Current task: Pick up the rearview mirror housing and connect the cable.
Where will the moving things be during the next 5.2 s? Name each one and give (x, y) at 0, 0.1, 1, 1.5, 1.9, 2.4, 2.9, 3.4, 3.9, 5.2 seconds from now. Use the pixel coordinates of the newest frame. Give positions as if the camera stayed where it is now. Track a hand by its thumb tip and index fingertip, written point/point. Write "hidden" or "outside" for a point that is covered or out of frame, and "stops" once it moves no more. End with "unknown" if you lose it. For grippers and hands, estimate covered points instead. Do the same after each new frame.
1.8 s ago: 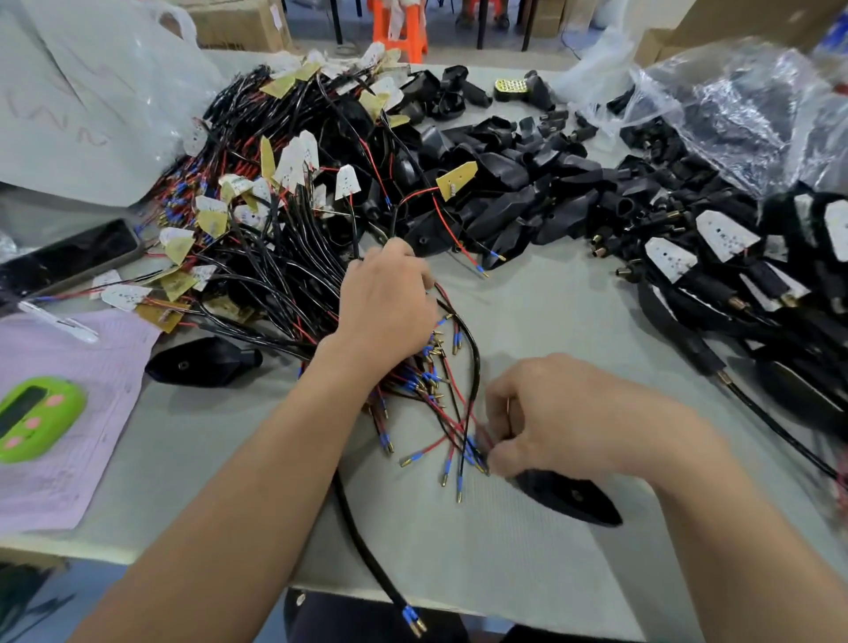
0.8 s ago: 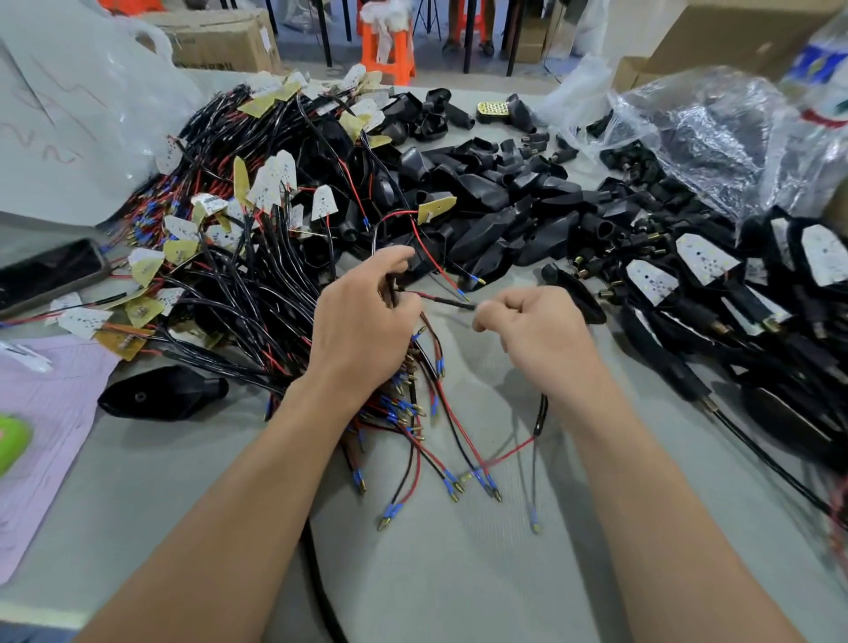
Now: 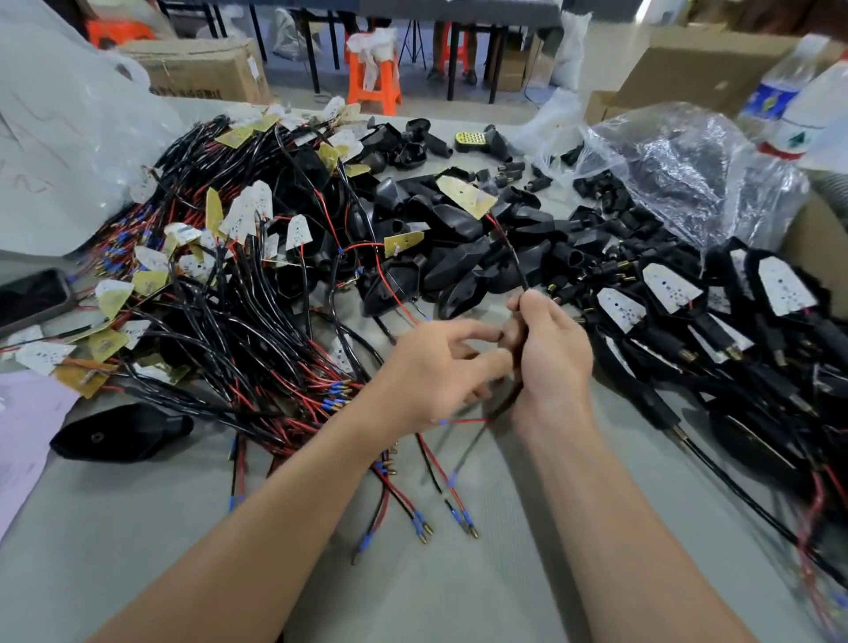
black mirror housing: (550, 321) (550, 321) (528, 313) (462, 339) (454, 336) (444, 344) (463, 365) (456, 340) (441, 340) (459, 322)
black cable with LED board: (525, 294) (513, 296) (558, 298) (504, 361) (504, 366) (506, 319) (533, 328) (493, 314) (538, 277) (587, 273)
left hand: (505, 360)/(514, 343) (501, 387)/(507, 334) (430, 319)/(432, 348) (449, 339)/(445, 284) (467, 373)/(476, 290) (448, 339)/(474, 344) (490, 396)/(486, 374) (485, 359)/(491, 356) (475, 362)/(472, 366) (456, 300)/(466, 307)
right hand: (515, 307)/(506, 311) (504, 308)/(495, 310) (559, 310)/(534, 310) (475, 322)/(468, 315) (482, 316)/(472, 311) (497, 309)/(483, 321) (531, 292)/(527, 282) (491, 309)/(485, 295) (493, 315)/(485, 315) (515, 292)/(510, 298)

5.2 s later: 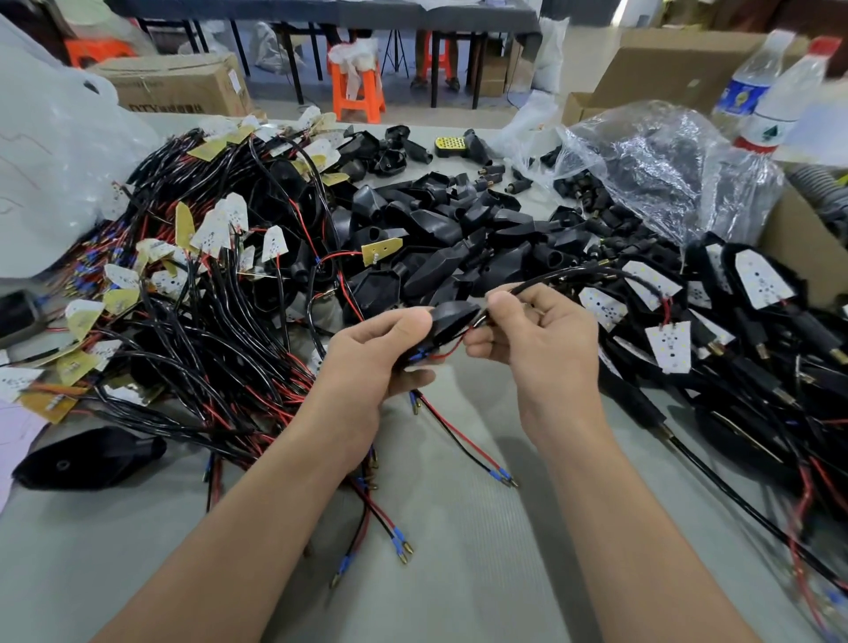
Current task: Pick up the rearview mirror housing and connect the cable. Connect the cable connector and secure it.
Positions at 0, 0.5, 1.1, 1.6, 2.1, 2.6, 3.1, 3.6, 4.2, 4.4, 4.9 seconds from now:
black mirror housing: (437, 329) (432, 339) (428, 337) (430, 342) (465, 323) (451, 297) (469, 316) (465, 303) (466, 323) (476, 313) (514, 310)
black cable with LED board: (563, 274) (573, 278) (569, 289) (550, 295) (569, 295) (548, 254) (558, 267) (557, 269) (538, 284) (518, 288) (383, 280)
left hand: (431, 307)/(443, 314) (420, 308)/(444, 339) (403, 301)/(428, 337) (410, 305)/(441, 342) (430, 358)/(459, 332) (418, 334)/(428, 311) (423, 351)/(441, 325) (423, 345)/(444, 313) (408, 320)/(420, 319) (387, 324)/(388, 307) (247, 272)/(241, 263)
right hand: (493, 296)/(487, 303) (503, 294)/(500, 304) (502, 293)/(496, 305) (471, 306)/(461, 320) (504, 291)/(504, 324) (434, 330)/(439, 343) (437, 344)/(445, 368) (440, 332)/(438, 336) (462, 326)/(441, 285) (477, 310)/(467, 291) (509, 305)/(512, 302)

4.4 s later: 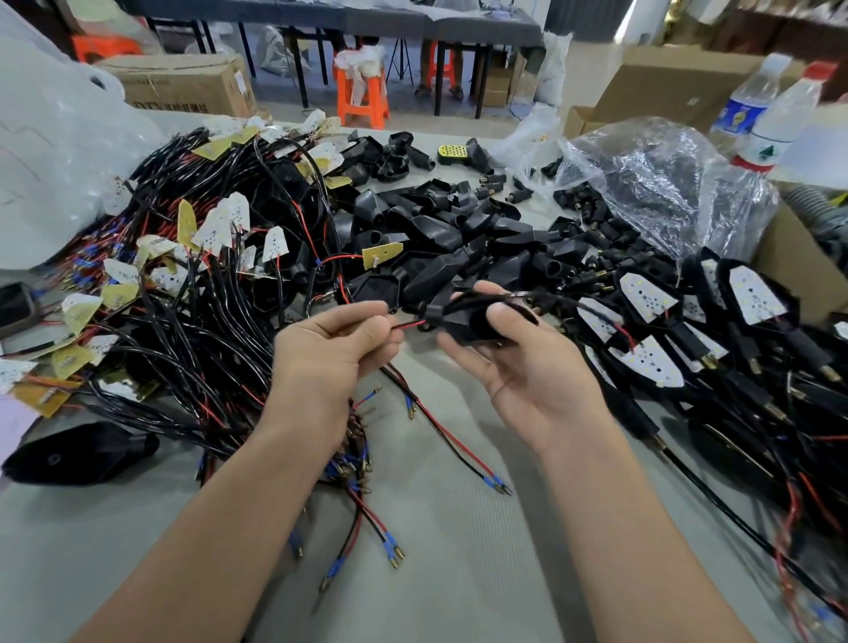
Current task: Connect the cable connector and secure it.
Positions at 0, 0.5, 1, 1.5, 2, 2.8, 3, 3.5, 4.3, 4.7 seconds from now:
black mirror housing: (474, 318) (512, 317) (510, 317) (477, 332) (455, 388) (347, 587) (356, 579) (367, 593) stops
black cable with LED board: (517, 296) (384, 283) (376, 293) (381, 299) (307, 289) (422, 437) (439, 431) (492, 463) (490, 476) (490, 470)
left hand: (385, 326)/(387, 310) (248, 271)/(243, 261) (243, 266)/(203, 251) (414, 316)/(422, 316) (344, 295)/(365, 289) (462, 390)/(468, 421) (466, 407)/(469, 440) (423, 329)/(442, 330) (425, 341)/(440, 344) (432, 349)/(436, 341)
right hand: (476, 316)/(466, 297) (507, 312)/(510, 309) (513, 335)/(517, 311) (483, 318)/(484, 324) (462, 391)/(447, 380) (457, 314)/(439, 313) (492, 305)/(485, 301) (424, 345)/(436, 348) (501, 329)/(505, 296) (488, 349)/(469, 321)

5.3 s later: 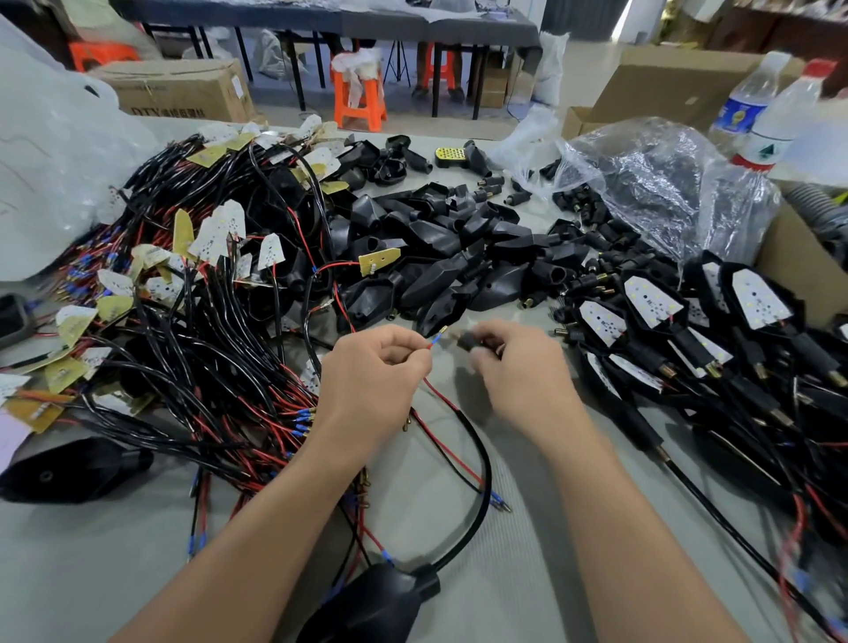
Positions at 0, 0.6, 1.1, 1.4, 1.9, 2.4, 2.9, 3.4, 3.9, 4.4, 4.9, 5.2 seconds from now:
black mirror housing: (367, 606) (368, 607) (367, 608) (368, 608) (371, 609) (374, 608) (376, 608) (377, 607) (382, 593) (380, 590) (379, 590) (374, 586)
black cable with LED board: (488, 480) (490, 482) (489, 481) (487, 480) (484, 474) (467, 472) (477, 473) (463, 472) (453, 465) (438, 451) (426, 457) (439, 449)
black connector with brass thread: (473, 341) (473, 316) (470, 320) (451, 328) (467, 313) (457, 335) (459, 331) (462, 350) (448, 353) (455, 346) (437, 350) (451, 344)
left hand: (428, 352)/(437, 353) (436, 352)/(446, 348) (439, 356)/(451, 346) (437, 348)/(433, 341) (453, 356)/(457, 356) (441, 352)/(446, 359) (450, 346)/(437, 354) (458, 364)/(447, 374) (395, 323)/(347, 265) (394, 311)/(416, 345) (369, 299)/(405, 296) (409, 328)/(418, 328)
right hand: (477, 352)/(463, 347) (475, 322)/(466, 303) (469, 324)/(463, 311) (449, 333)/(438, 323) (465, 317)/(458, 306) (458, 344)/(443, 331) (460, 341)/(452, 343) (506, 290)/(478, 305) (461, 317)/(436, 337) (476, 326)/(448, 332) (455, 333)/(434, 338) (472, 329)/(452, 328)

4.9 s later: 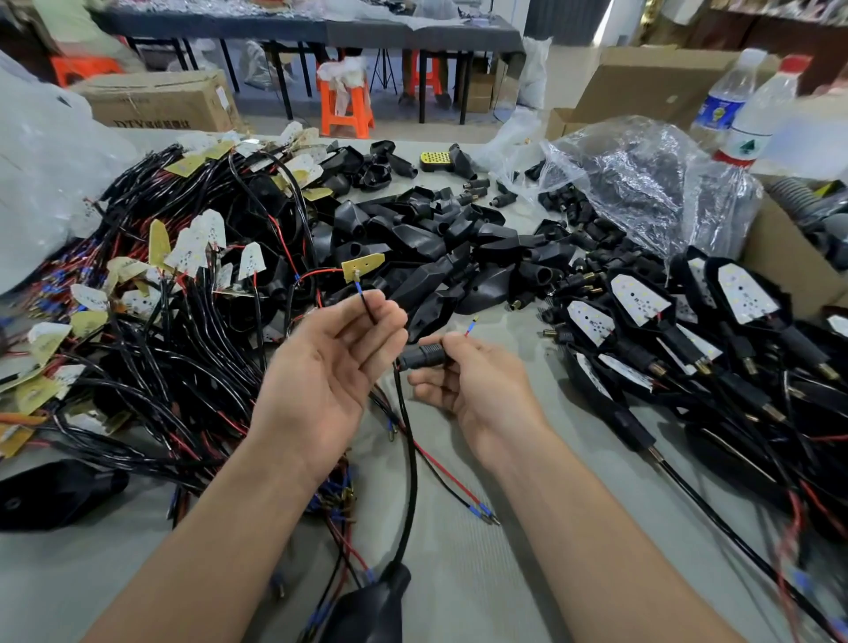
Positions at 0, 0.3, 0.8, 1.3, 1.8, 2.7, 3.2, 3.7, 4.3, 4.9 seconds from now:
black cable with LED board: (413, 467) (427, 458) (430, 454) (451, 460) (459, 463) (453, 464) (475, 476) (476, 483) (481, 496) (503, 512)
black connector with brass thread: (423, 355) (436, 349) (440, 346) (438, 349) (448, 347) (444, 345) (440, 346) (434, 345) (435, 361) (453, 374)
left hand: (348, 306)/(385, 301) (392, 334)/(400, 334) (386, 353)/(395, 374) (409, 363)/(413, 371) (411, 358)/(416, 350) (406, 350)/(408, 346) (430, 371)/(415, 332) (430, 376)/(418, 330) (426, 372)/(423, 353) (459, 396)/(455, 379)
right hand: (441, 338)/(419, 343) (458, 333)/(437, 332) (468, 329)/(443, 328) (459, 324)/(432, 330) (463, 325)/(441, 328) (462, 319)/(444, 331) (455, 316)/(444, 332) (449, 313)/(432, 328) (445, 318)/(428, 331) (456, 304)/(444, 327)

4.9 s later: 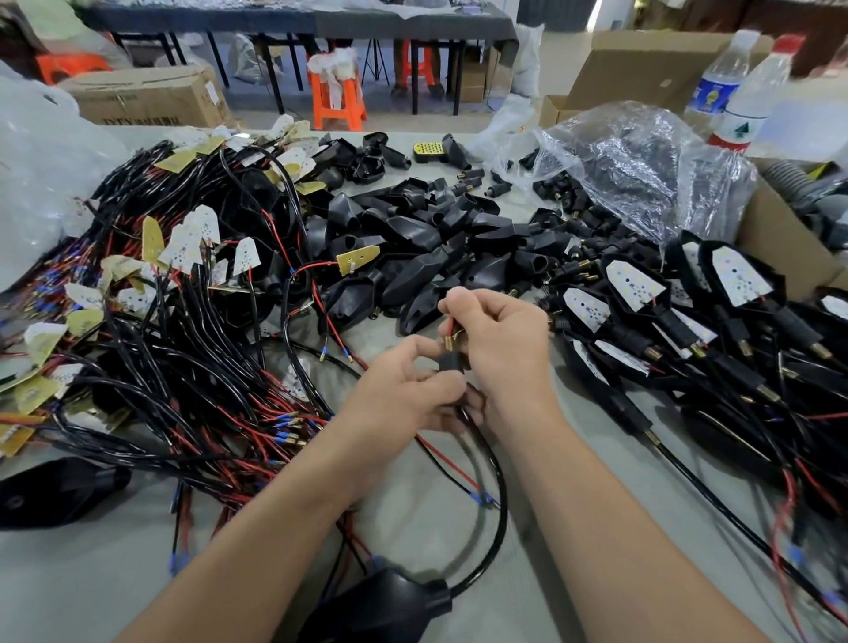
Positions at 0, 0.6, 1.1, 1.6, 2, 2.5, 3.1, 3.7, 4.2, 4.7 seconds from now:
black mirror housing: (376, 607) (379, 607) (369, 581) (371, 478) (401, 449) (405, 379) (378, 361) (373, 365) (365, 365) (370, 373)
black cable with LED board: (504, 497) (514, 503) (474, 436) (448, 317) (500, 300) (548, 293) (544, 316) stops
black connector with brass thread: (450, 363) (464, 383) (477, 420) (428, 354) (453, 360) (459, 327) (457, 331) (452, 345) (446, 342) (449, 351)
left hand: (457, 385)/(453, 368) (486, 406)/(463, 383) (482, 433)/(507, 427) (432, 367)/(470, 362) (434, 375)/(464, 356) (432, 375)/(430, 341) (372, 316)/(380, 333) (352, 308)/(376, 336) (339, 308)/(358, 342) (335, 319)/(346, 353)
right hand: (452, 294)/(441, 316) (440, 304)/(442, 320) (539, 266)/(530, 282) (455, 300)/(444, 308) (529, 262)/(512, 280) (472, 294)/(460, 315) (461, 357)/(459, 317) (473, 371)/(478, 342) (463, 375)/(479, 349) (465, 382)/(484, 360)

